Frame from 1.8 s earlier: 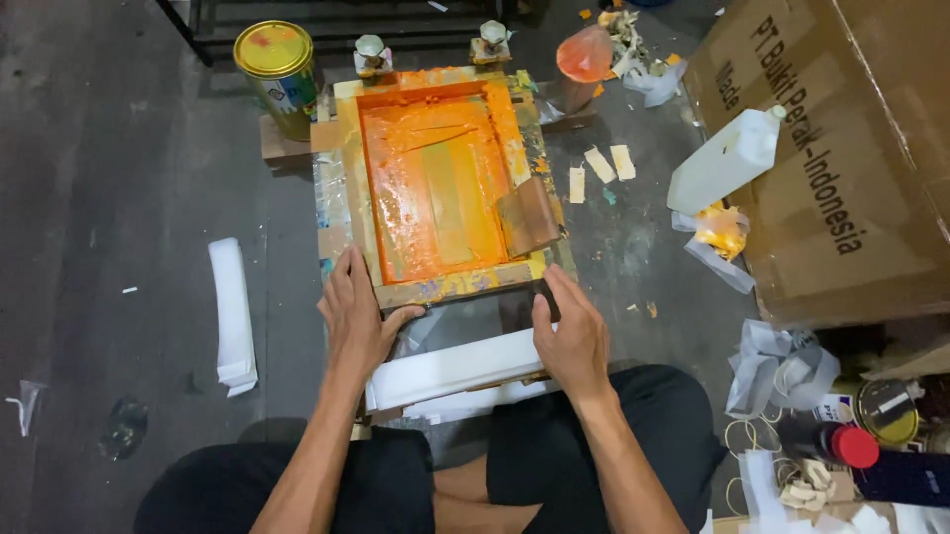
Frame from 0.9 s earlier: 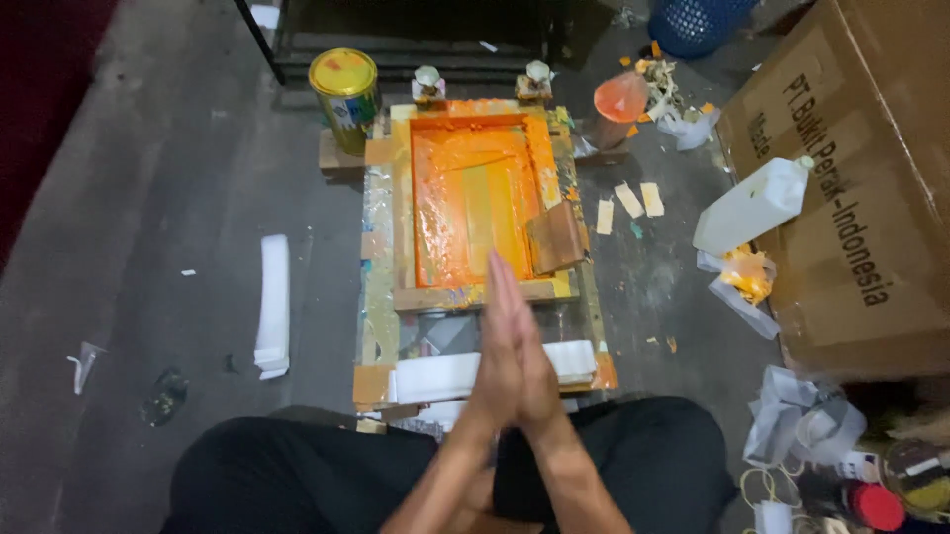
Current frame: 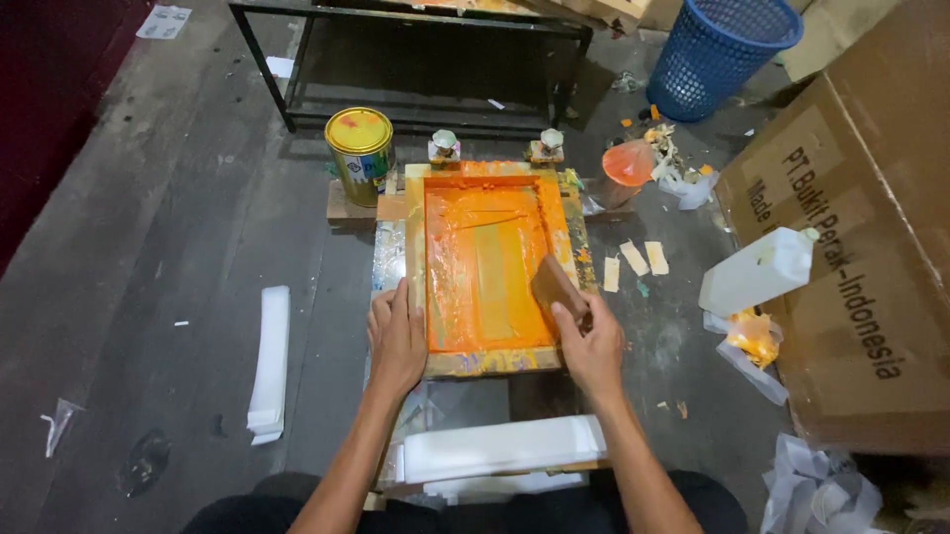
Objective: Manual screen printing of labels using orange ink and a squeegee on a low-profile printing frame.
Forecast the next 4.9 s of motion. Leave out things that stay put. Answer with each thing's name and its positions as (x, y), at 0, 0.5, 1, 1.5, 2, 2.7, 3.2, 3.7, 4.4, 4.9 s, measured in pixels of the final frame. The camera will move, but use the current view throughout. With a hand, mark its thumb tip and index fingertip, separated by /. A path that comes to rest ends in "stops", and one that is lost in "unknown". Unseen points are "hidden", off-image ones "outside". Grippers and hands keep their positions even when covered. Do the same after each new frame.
wooden squeegee: (560, 292) (499, 213) (491, 236) (497, 335) (503, 344) (495, 249) (497, 341) (498, 336) (496, 236) (499, 324)
left hand: (417, 309)/(406, 278) (459, 233)/(446, 199) (461, 246)/(468, 235) (462, 347)/(467, 334) (466, 353)/(470, 344) (460, 255)/(468, 246) (461, 347)/(467, 341) (462, 349)/(464, 348) (461, 241)/(469, 233) (460, 330)/(466, 326)
right hand: (552, 306)/(565, 298) (514, 217)/(512, 204) (509, 242)/(506, 230) (516, 342)/(511, 329) (528, 349)/(522, 341) (521, 251)/(513, 246) (526, 338)/(516, 333) (522, 348)/(520, 332) (522, 241)/(511, 229) (529, 329)/(520, 316)

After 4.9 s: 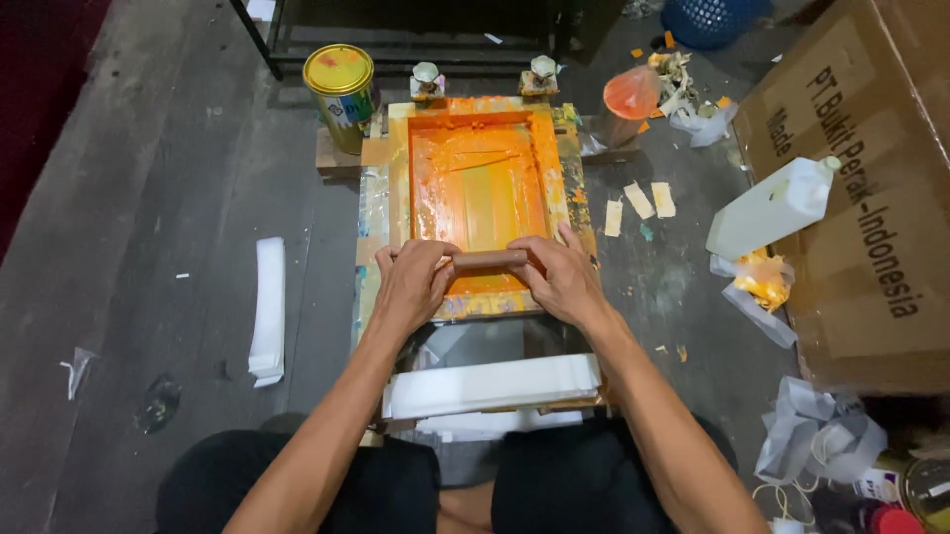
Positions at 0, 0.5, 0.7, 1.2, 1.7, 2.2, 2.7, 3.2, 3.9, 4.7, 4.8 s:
wooden squeegee: (488, 261) (490, 259) (488, 208) (483, 189) (486, 257) (491, 274) (483, 180) (484, 237) (486, 274) (483, 187) (480, 202)
left hand: (450, 268)/(455, 264) (457, 271)/(454, 262) (450, 224)/(456, 211) (445, 195)/(451, 185) (448, 265)/(454, 252) (453, 286)/(455, 285) (445, 188)/(452, 178) (444, 243)/(451, 238) (449, 286)/(452, 276) (445, 193)/(452, 188) (441, 205)/(448, 203)
right hand: (520, 266)/(511, 252) (523, 269)/(520, 253) (523, 215)/(516, 201) (512, 194)/(504, 183) (513, 254)/(509, 250) (520, 277)/(517, 269) (511, 180)/(504, 169) (511, 240)/(507, 230) (514, 282)/(514, 275) (513, 192)/(503, 185) (513, 207)/(506, 200)

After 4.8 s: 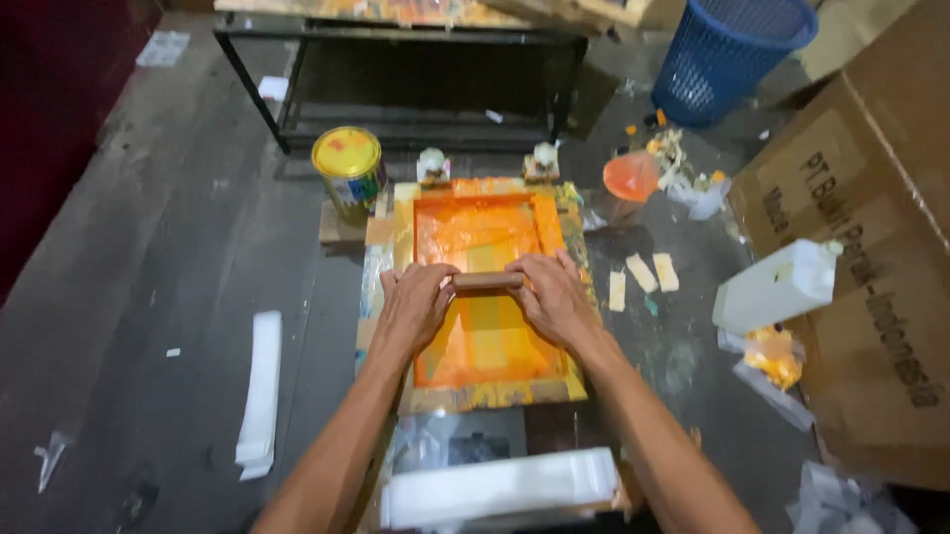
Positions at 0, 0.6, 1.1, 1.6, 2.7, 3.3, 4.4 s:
wooden squeegee: (487, 282) (493, 407) (491, 293) (490, 267) (588, 392) (580, 395) (591, 316)
wooden screen printing frame with orange ink: (485, 289) (485, 289) (485, 289) (485, 289) (485, 289) (487, 293) (490, 256)
left hand: (448, 285)/(455, 282) (447, 370)/(449, 361) (452, 291)/(459, 288) (448, 275)/(455, 271) (438, 381)/(411, 330) (445, 425)/(391, 342) (425, 336)/(378, 278)
right hand: (520, 287)/(513, 280) (518, 366)/(523, 361) (525, 291)/(516, 283) (515, 277)/(512, 268) (583, 337)/(589, 345) (572, 352)/(596, 351) (504, 444)/(499, 431)

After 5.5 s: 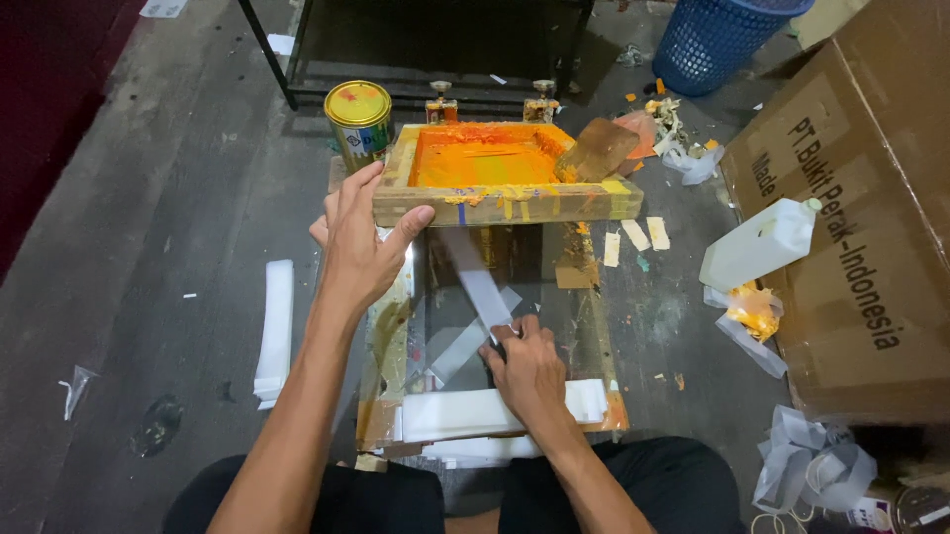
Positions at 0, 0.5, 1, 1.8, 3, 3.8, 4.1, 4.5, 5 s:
wooden screen printing frame with orange ink: (497, 171) (495, 176) (485, 226) (477, 229) stops
translucent white label strip: (475, 279) (469, 363) (537, 324) (292, 254) (276, 319) (269, 328) stops
left hand: (433, 204)/(393, 176) (436, 228)/(390, 192) (435, 340)/(400, 284) (268, 284)/(274, 291) (255, 332)/(259, 332) (362, 318)/(368, 308) (436, 405)/(437, 373) (435, 396)/(430, 384) (429, 378)/(434, 378)
right hand: (483, 352)/(496, 336) (514, 374)/(513, 366) (637, 349)/(623, 333) (290, 323)/(296, 307) (270, 362)/(272, 367) (432, 339)/(426, 338) (479, 369)/(481, 364) stops

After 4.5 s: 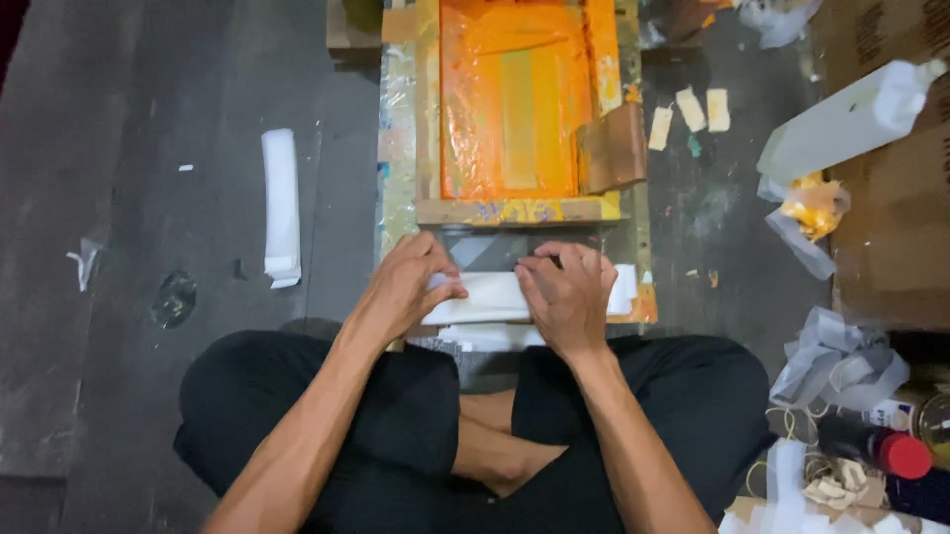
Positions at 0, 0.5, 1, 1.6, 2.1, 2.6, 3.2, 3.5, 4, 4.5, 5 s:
wooden screen printing frame with orange ink: (517, 101) (517, 101) (517, 101) (510, 95) (531, 35) (533, 24) (533, 20) (537, 21) (536, 14) stops
translucent white label strip: (497, 291) (490, 297) (491, 257) (548, 282) (529, 235) (530, 219) (532, 195) (516, 199) (518, 172) (521, 158) (520, 156)
left hand: (462, 294)/(456, 280) (456, 276)/(461, 275) (432, 233)/(435, 226) (429, 226)/(407, 188) (408, 89)/(386, 64) (409, 87)/(385, 57) (402, 81)/(381, 53) (408, 82)/(385, 52) (402, 78)/(386, 28) (395, 67)/(382, 4) (396, 61)/(380, 3)
right hand: (518, 267)/(523, 267) (515, 274)/(518, 269) (566, 273)/(561, 261) (653, 310)/(630, 299) (586, 238)/(575, 213) (583, 241)/(564, 213) (578, 243)/(558, 218) (547, 236)/(545, 217) (513, 250)/(517, 216) (516, 251)/(514, 218) (520, 252)/(514, 219)

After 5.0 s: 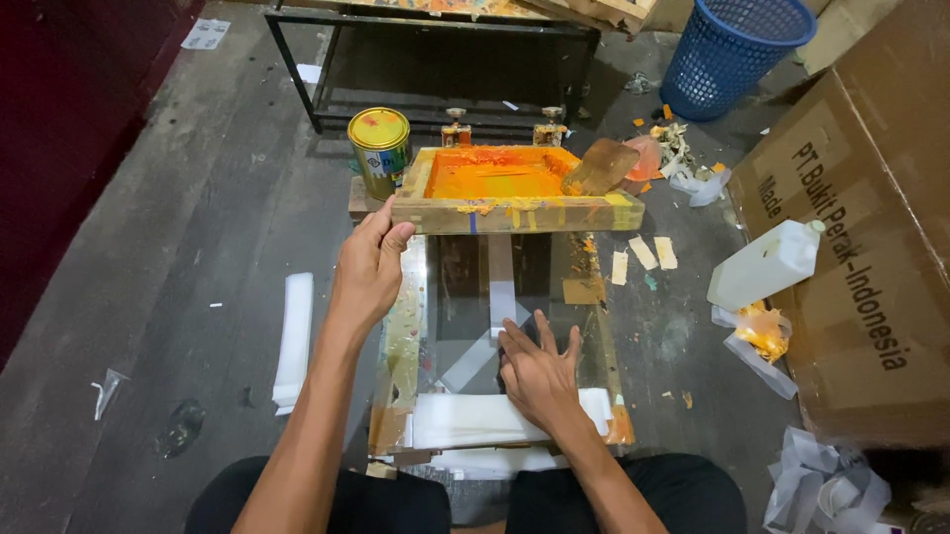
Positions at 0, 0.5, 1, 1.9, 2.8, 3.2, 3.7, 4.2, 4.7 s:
wooden screen printing frame with orange ink: (509, 185) (510, 187) (508, 185) (509, 186) (508, 184) (510, 185) (508, 193) (497, 240) (500, 242)
left hand: (411, 221)/(402, 188) (410, 224)/(402, 192) (408, 220)/(401, 192) (409, 223)/(400, 194) (408, 221)/(399, 193) (407, 222)/(400, 192) (408, 231)/(401, 200) (422, 332)/(413, 302) (454, 324)/(418, 288)
right hand: (508, 362)/(500, 335) (510, 361)/(500, 338) (508, 362)/(499, 336) (508, 361)/(500, 339) (511, 360)/(502, 339) (510, 361)/(501, 339) (510, 361)/(498, 344) (513, 380)/(502, 366) (566, 341)/(576, 310)

